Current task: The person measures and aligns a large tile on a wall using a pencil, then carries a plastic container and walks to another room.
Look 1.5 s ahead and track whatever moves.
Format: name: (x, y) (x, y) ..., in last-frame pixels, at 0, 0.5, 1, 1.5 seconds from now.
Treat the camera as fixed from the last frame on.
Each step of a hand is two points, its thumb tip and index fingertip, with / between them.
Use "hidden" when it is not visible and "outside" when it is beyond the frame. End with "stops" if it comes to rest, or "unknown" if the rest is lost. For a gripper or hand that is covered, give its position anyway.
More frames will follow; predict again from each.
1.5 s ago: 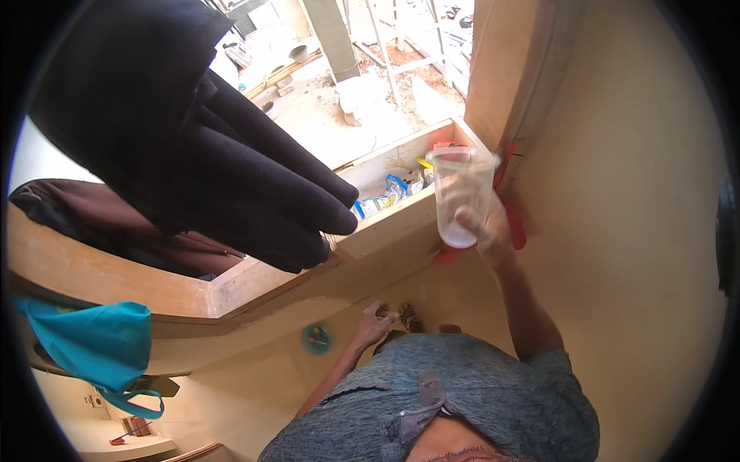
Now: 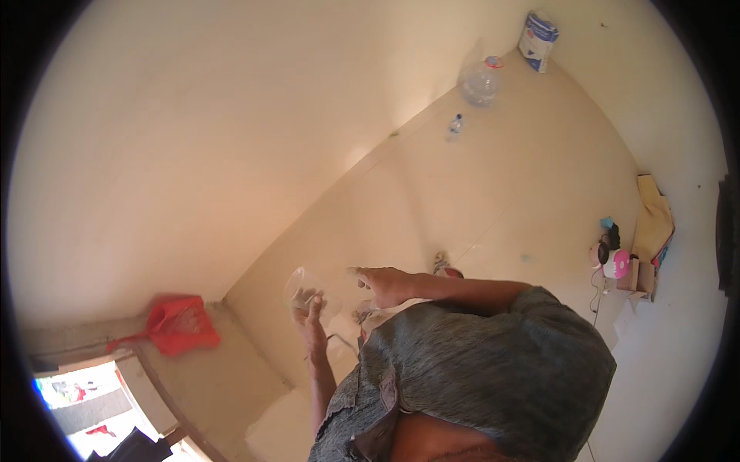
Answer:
clear plastic container: (312, 293) (435, 167) (491, 81) (509, 69)
left hand: (317, 299)/(303, 289) (454, 174)/(434, 167) (504, 89)/(486, 81) (522, 74)/(504, 69)
right hand: (364, 311)/(352, 271) (498, 171)/(500, 156) (543, 122)/(546, 118) (559, 91)/(558, 89)

